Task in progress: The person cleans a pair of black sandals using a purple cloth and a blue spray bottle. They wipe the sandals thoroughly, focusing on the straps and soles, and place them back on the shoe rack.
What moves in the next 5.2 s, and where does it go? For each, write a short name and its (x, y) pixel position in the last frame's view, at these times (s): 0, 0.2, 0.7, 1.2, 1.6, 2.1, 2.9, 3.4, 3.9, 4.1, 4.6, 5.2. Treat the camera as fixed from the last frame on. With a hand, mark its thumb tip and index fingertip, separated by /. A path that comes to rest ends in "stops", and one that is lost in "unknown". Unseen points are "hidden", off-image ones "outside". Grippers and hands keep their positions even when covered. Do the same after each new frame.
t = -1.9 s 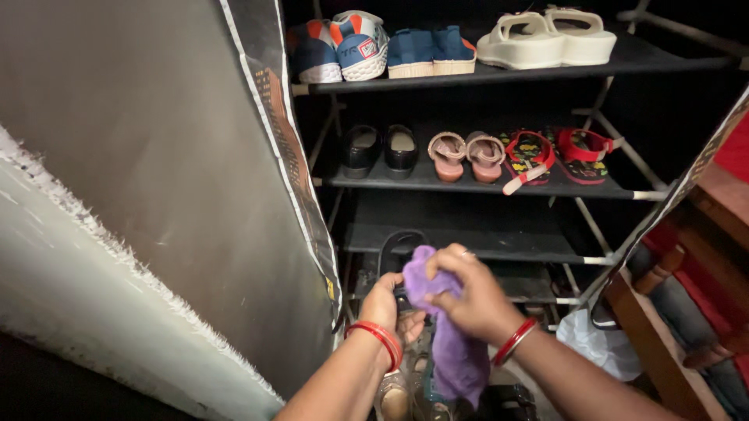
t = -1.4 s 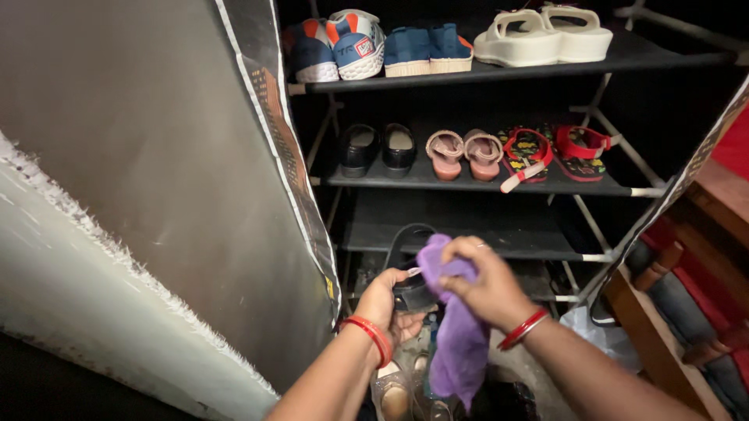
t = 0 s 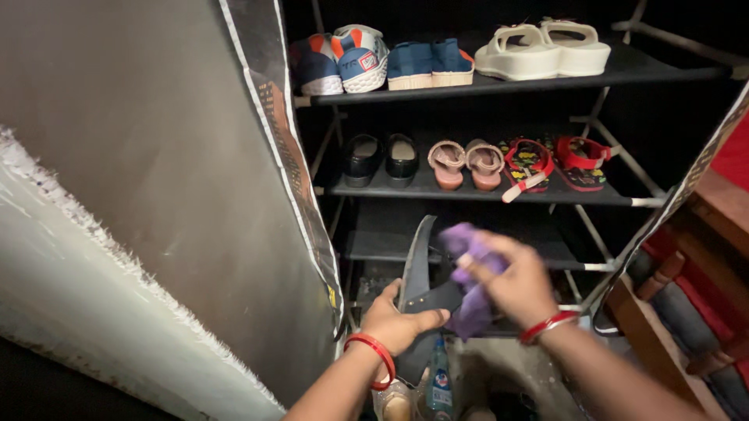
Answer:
black thong sandal: (421, 298) (409, 300) (420, 309) (437, 312) (431, 313) (427, 313) (444, 324) (443, 320) (429, 358) (426, 354) (432, 354) (439, 352)
purple cloth: (470, 278) (434, 296) (438, 290) (480, 302) (478, 303) (457, 301) (509, 309) (493, 301) (474, 317) (473, 306) (473, 306) (472, 293)
left hand: (441, 318)/(396, 285) (437, 311)/(408, 275) (447, 332)/(409, 284) (450, 348)/(418, 289) (448, 346)/(413, 285) (439, 342)/(405, 285) (446, 362)/(436, 298) (446, 357)/(441, 292) (437, 292)/(442, 327) (428, 287)/(428, 303) (426, 279)/(436, 296) (434, 271)/(433, 287)
right hand: (464, 265)/(467, 246) (452, 309)/(417, 285) (460, 303)/(429, 284) (489, 272)/(463, 250) (486, 276)/(455, 254) (471, 299)/(438, 272) (520, 263)/(499, 239) (499, 274)/(479, 250) (458, 272)/(455, 255) (459, 267)/(461, 246) (470, 267)/(465, 253) (475, 251)/(470, 242)

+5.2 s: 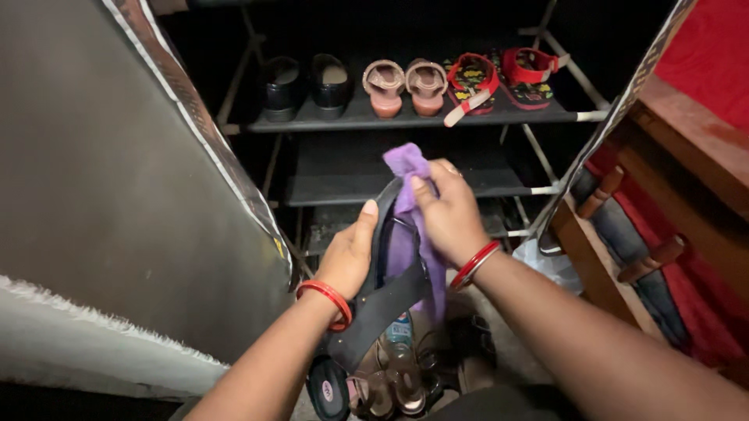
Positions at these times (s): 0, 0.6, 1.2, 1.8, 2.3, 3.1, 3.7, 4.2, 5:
black thong sandal: (384, 287) (378, 294) (378, 299) (376, 295) (402, 269) (350, 251) (349, 255) (327, 233) (358, 245)
purple cloth: (412, 222) (389, 202) (383, 204) (388, 208) (441, 262) (419, 234) (356, 236) (347, 265) (408, 239)
left hand: (369, 204)/(376, 221) (369, 213)/(372, 226) (368, 208)/(363, 216) (372, 208)/(367, 208) (405, 236)/(392, 210) (283, 192)/(315, 215) (295, 201)/(339, 221) (262, 212)/(293, 234) (277, 200)/(351, 212)
right hand: (412, 177)/(407, 168) (391, 198)/(385, 180) (382, 208)/(387, 183) (390, 199)/(393, 183) (427, 179)/(418, 194) (408, 168)/(418, 145) (358, 245)/(352, 221) (355, 267)/(345, 244) (391, 199)/(397, 179)

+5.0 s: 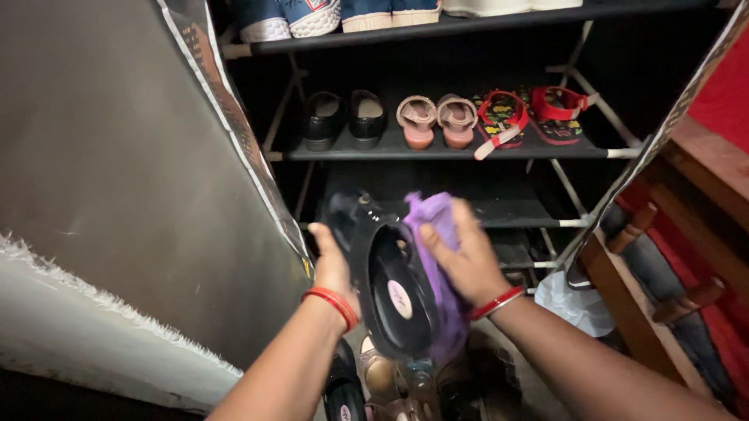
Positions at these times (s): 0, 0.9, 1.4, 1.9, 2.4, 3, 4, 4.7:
black thong sandal: (386, 271) (368, 260) (442, 262) (496, 219) (538, 177) (525, 193) (494, 205) (494, 205)
purple cloth: (438, 269) (460, 300) (488, 305) (530, 280) (548, 244) (545, 270) (466, 269) (437, 374)
left hand: (314, 225)/(381, 240) (290, 239)/(337, 248) (436, 244)/(441, 263) (480, 234)/(467, 219) (528, 228)/(495, 188) (515, 234)/(491, 206) (425, 279)/(431, 266) (370, 385)/(376, 394)
right hand: (423, 230)/(428, 211) (413, 256)/(415, 251) (458, 260)/(457, 254) (502, 230)/(498, 222) (548, 195)/(543, 183) (538, 210)/(545, 209) (446, 290)/(442, 269) (416, 363)/(412, 344)

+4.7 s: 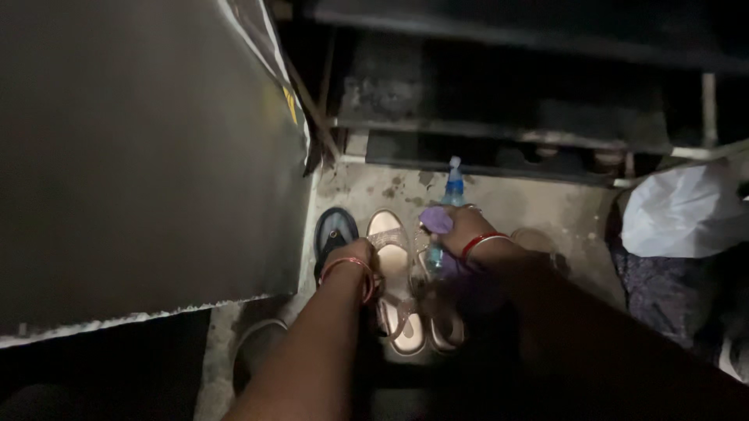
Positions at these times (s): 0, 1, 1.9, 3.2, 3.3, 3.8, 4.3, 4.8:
black thong sandal: (335, 243) (344, 240) (371, 218) (403, 188) (405, 187) (408, 191) (408, 199) (444, 207)
purple cloth: (454, 255) (457, 247) (432, 241) (436, 245) (439, 244) (467, 245) (481, 240) (524, 246)
blue spray bottle: (446, 222) (447, 217) (430, 215) (441, 212) (443, 213) (458, 217) (504, 264) hidden
left hand: (369, 254)/(376, 264) (336, 235)/(339, 250) (388, 172)/(364, 206) (428, 173)/(410, 182) (430, 178)/(399, 184) (392, 168)/(398, 183) (400, 161)/(395, 175) (440, 209)/(393, 204)
right hand: (432, 238)/(431, 213) (440, 242)/(459, 220) (409, 241)/(421, 211) (412, 234)/(430, 186) (412, 231)/(428, 185) (432, 224)/(427, 189) (432, 202)/(429, 161) (459, 192)/(459, 145)

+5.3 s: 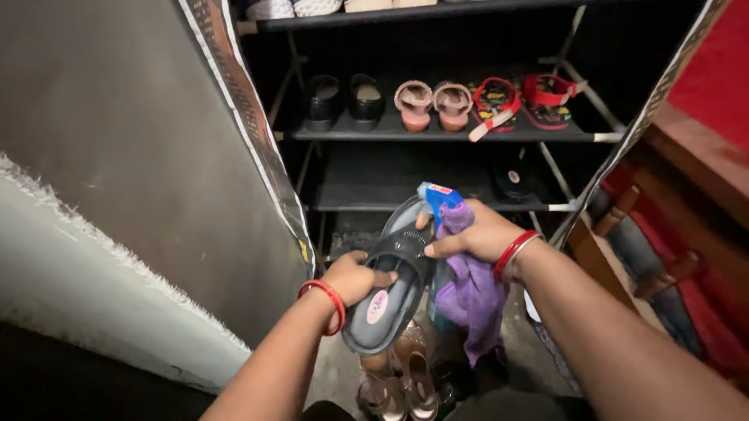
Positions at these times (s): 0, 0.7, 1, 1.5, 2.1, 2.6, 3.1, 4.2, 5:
black thong sandal: (392, 271) (379, 226) (380, 214) (397, 218) (397, 224) (390, 224) (378, 218) (398, 260) (396, 252)
purple cloth: (468, 278) (472, 291) (465, 301) (477, 291) (493, 286) (499, 290) (484, 307) (470, 323) (457, 287)
blue spray bottle: (442, 240) (428, 233) (436, 258) (453, 239) (461, 215) (461, 213) (435, 244) (433, 320) (433, 343)
left hand: (394, 278)/(380, 264) (373, 244)/(360, 226) (381, 231)/(372, 218) (396, 235)/(382, 218) (388, 239)/(365, 215) (380, 239)/(361, 213) (377, 223)/(383, 225) (395, 271)/(382, 263) (395, 261)/(385, 258)
right hand: (430, 253)/(423, 229) (425, 270)/(417, 247) (434, 288)/(428, 269) (448, 272)/(443, 254) (447, 250)/(447, 234) (446, 242)/(448, 226) (438, 285)/(426, 260) (437, 333)/(431, 320) (433, 252)/(461, 235)

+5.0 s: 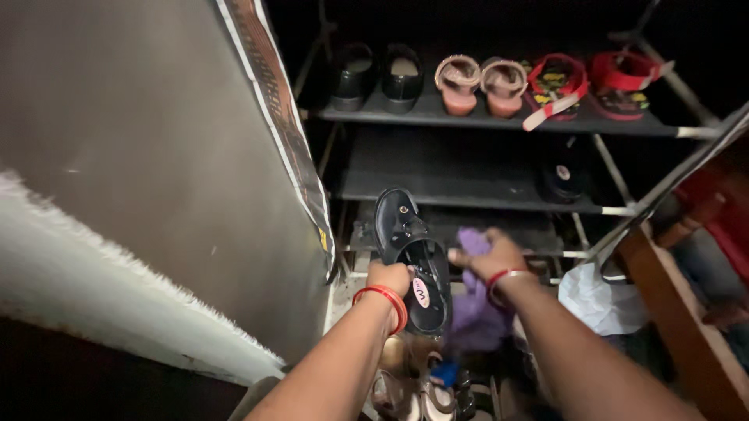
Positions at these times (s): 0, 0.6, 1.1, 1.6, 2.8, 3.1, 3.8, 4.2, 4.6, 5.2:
black thong sandal: (411, 257) (401, 254) (422, 247) (430, 215) (395, 199) (410, 207) (414, 206) (408, 201) (424, 211) (398, 218)
purple cloth: (477, 298) (420, 260) (440, 260) (454, 237) (427, 260) (440, 243) (446, 252) (433, 268) (446, 251) (451, 268)
left hand: (410, 269)/(399, 263) (406, 263)/(396, 266) (423, 260)/(415, 253) (436, 243)/(418, 223) (405, 202)/(376, 196) (423, 214)/(386, 203) (422, 203)/(396, 199) (412, 197)/(383, 194) (434, 211)/(407, 201) (395, 188)/(386, 191)
right hand: (452, 259)/(483, 239) (420, 254)/(427, 221) (449, 293)/(436, 256) (453, 264)/(451, 232) (449, 280)/(419, 258) (462, 264)/(442, 239) (470, 267)/(443, 244) (447, 279)/(419, 258) (465, 261)/(444, 236) (469, 275)/(440, 257)

